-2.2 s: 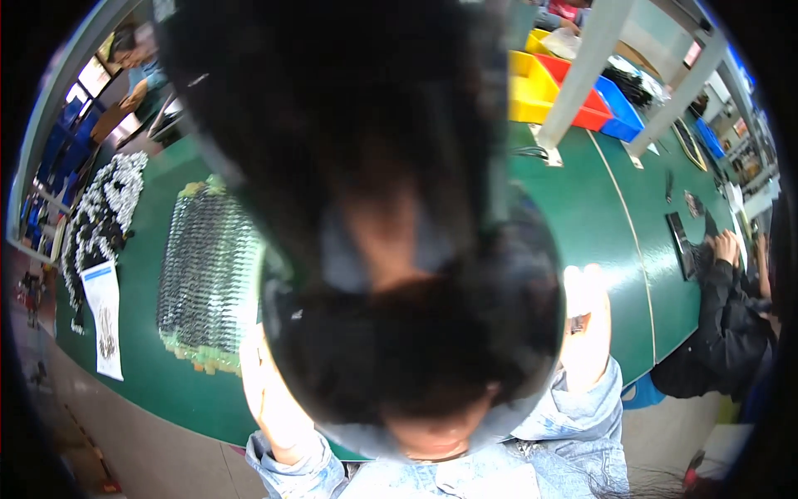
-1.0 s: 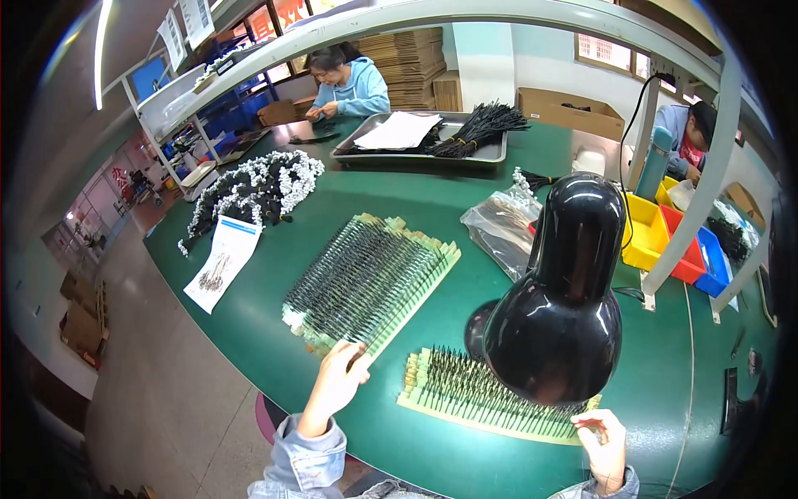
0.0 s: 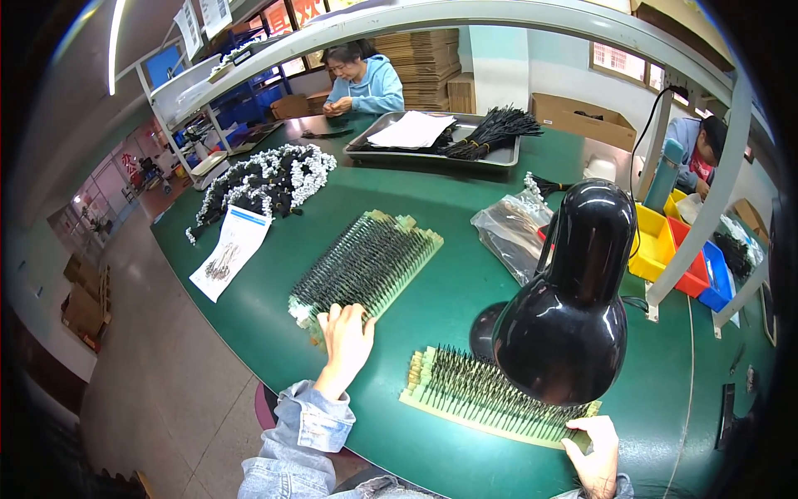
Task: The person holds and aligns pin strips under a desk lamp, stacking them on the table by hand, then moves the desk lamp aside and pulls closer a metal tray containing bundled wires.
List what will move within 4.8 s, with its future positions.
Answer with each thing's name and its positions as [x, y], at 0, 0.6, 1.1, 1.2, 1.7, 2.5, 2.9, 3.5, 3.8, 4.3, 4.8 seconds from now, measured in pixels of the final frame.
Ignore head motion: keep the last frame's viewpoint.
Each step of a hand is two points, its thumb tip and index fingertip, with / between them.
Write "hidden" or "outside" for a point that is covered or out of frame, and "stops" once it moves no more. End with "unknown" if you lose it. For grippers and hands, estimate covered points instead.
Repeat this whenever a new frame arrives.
green pin strip: [489, 420] [497, 421] [499, 418] [499, 418] [499, 419] [456, 394] [435, 372] [376, 362] [367, 356] [389, 369] [425, 386]
left hand: [373, 321]/[363, 315] [401, 390]/[398, 357] [411, 411]/[418, 388] [411, 409]/[416, 386] [406, 408]/[410, 391] [420, 378]/[425, 373] [386, 348]/[395, 341] [337, 338]/[341, 325] [337, 337]/[345, 327] [349, 341]/[361, 332] [385, 350]/[390, 347]
right hand: [571, 439]/[576, 424] [570, 446]/[590, 418] [572, 445]/[590, 421] [570, 446]/[588, 424] [572, 446]/[590, 423] [595, 434]/[602, 421] [615, 397]/[609, 390] [589, 426]/[587, 406] [592, 428]/[587, 435] [593, 423]/[588, 408] [611, 430]/[616, 416]

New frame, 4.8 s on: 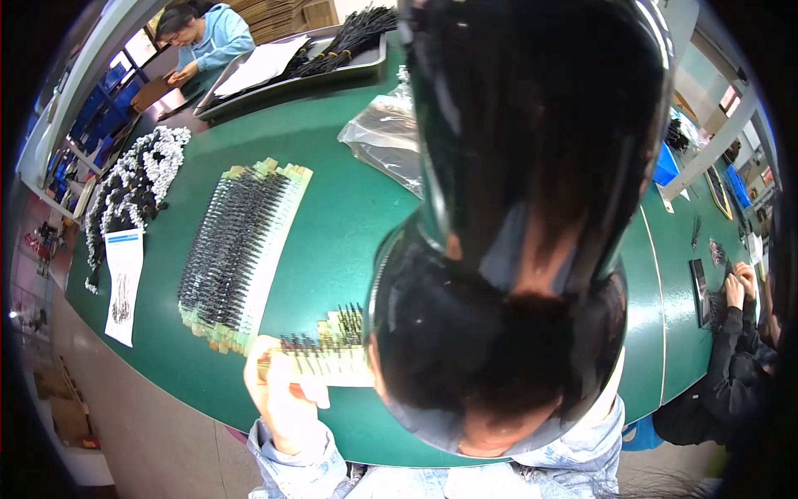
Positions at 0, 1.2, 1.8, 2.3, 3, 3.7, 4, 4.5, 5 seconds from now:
green pin strip: [343, 366] [395, 373] [343, 361] [596, 341] [322, 376] [578, 349] [579, 342] [345, 383] [383, 379]
left hand: [273, 349]/[280, 340] [345, 369]/[338, 350] [326, 363]/[309, 325] [311, 348]/[297, 314] [313, 364]/[292, 326] [299, 359]/[273, 338] [302, 366]/[290, 333] [336, 388]/[339, 371] [338, 382]/[349, 373]
right hand: [584, 344]/[585, 327] [613, 314]/[600, 298] [612, 309]/[594, 294] [624, 324]/[605, 309] [624, 321]/[608, 305] [615, 335]/[597, 317] [619, 324]/[596, 316] [591, 334]/[595, 317] [584, 343]/[601, 314]

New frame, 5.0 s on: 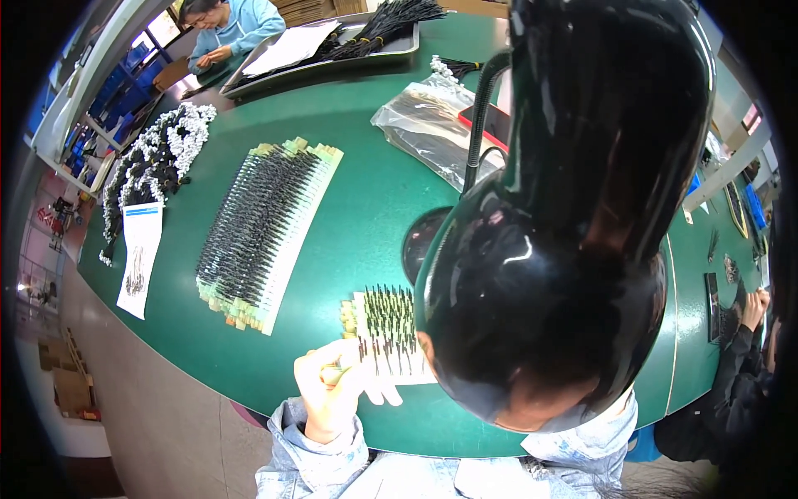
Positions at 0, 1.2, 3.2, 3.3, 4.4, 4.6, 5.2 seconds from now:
green pin strip: [405, 363] [310, 261] [304, 256] stops
left hand: [363, 362]/[374, 354] [274, 337]/[274, 339] [342, 367]/[337, 348] [338, 365]/[334, 346] [350, 350]/[346, 335] [351, 354]/[348, 339] [348, 356]/[343, 342]
right hand: [602, 344]/[620, 317] [615, 340]/[593, 334] [556, 358]/[564, 334] [557, 358]/[565, 333] [558, 356]/[571, 341] stops

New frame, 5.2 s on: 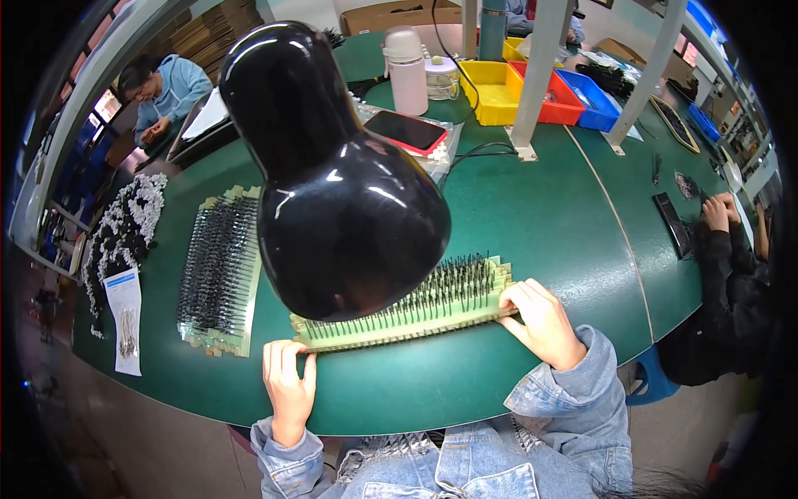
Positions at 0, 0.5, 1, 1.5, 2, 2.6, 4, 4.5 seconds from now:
green pin strip: [405, 329] [396, 332] [320, 321] [277, 333] [253, 339] [283, 341] [347, 336] [284, 333]
left hand: [308, 359]/[299, 346] [286, 356]/[289, 360] [270, 325]/[279, 325] [234, 338]/[242, 327] [235, 351]/[235, 331] [246, 343]/[252, 333] [291, 339]/[276, 302] [272, 331]/[259, 299]
right hand: [505, 320]/[505, 301] [520, 308]/[520, 291] [551, 237]/[530, 230] [516, 282]/[498, 264] [517, 289]/[499, 267] [526, 278]/[507, 264] [496, 256]/[482, 253] [552, 258]/[539, 258]

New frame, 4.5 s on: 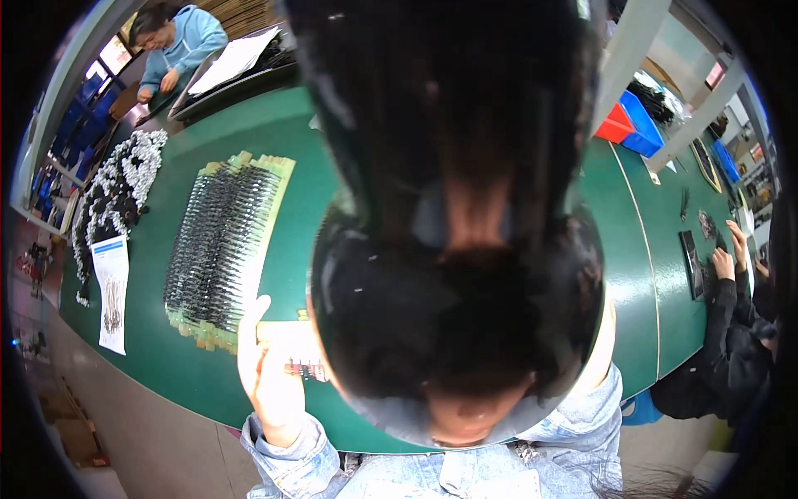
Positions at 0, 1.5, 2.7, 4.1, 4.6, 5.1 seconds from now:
green pin strip: [299, 349] [318, 350] [375, 405] [221, 253] [226, 238] [215, 225]
stack of green pin strips: [226, 247] [226, 247] [226, 247] [201, 248] [203, 235] [195, 228]
left hand: [282, 341]/[266, 298] [285, 349]/[287, 355] [281, 394]/[285, 390] [232, 295]/[221, 305] [215, 292]/[203, 302] [209, 275]/[193, 283]
right hand: [600, 292]/[586, 288] [581, 289]/[572, 271] [557, 305]/[555, 272] [520, 337]/[520, 310] [519, 340]/[518, 311] [522, 342]/[527, 312]

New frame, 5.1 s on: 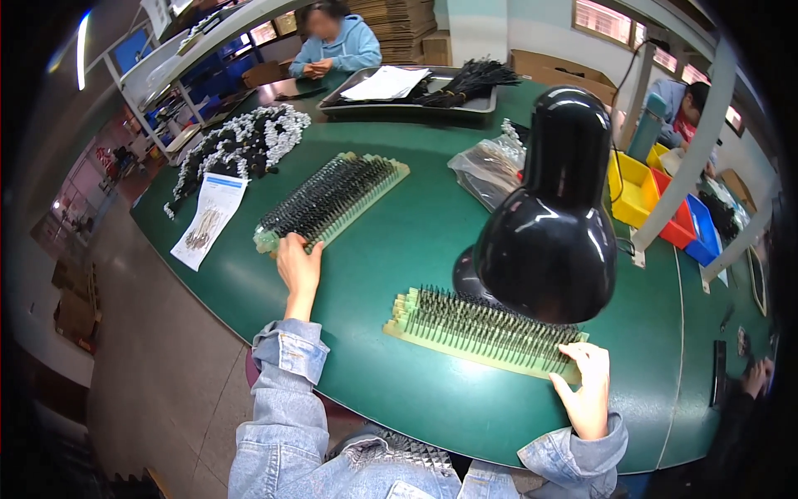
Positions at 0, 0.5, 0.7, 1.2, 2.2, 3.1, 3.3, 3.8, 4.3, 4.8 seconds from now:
green pin strip: [353, 206] [374, 208] stops
green pin strip: [476, 352] [476, 352] [482, 350] [486, 354] [402, 297] [363, 292] [380, 301] [415, 330] [437, 341] [444, 347]
stack of green pin strips: [329, 202] [346, 202] stops
left hand: [320, 245]/[303, 244] [392, 324]/[390, 303] [398, 337]/[399, 319] [396, 344]/[400, 326] [368, 271]/[382, 280] [330, 274]/[343, 276] [343, 276]/[356, 281] [364, 293]/[366, 299] [412, 315]/[413, 317] [414, 321]/[419, 310]
right hand: [558, 379]/[569, 352] [564, 381]/[584, 352] [562, 382]/[582, 354] [565, 381]/[578, 364] [606, 341]/[595, 330] [582, 356]/[574, 334] [588, 358]/[580, 339] [595, 361]/[593, 347] [599, 357]/[612, 339] [603, 361]/[614, 338]

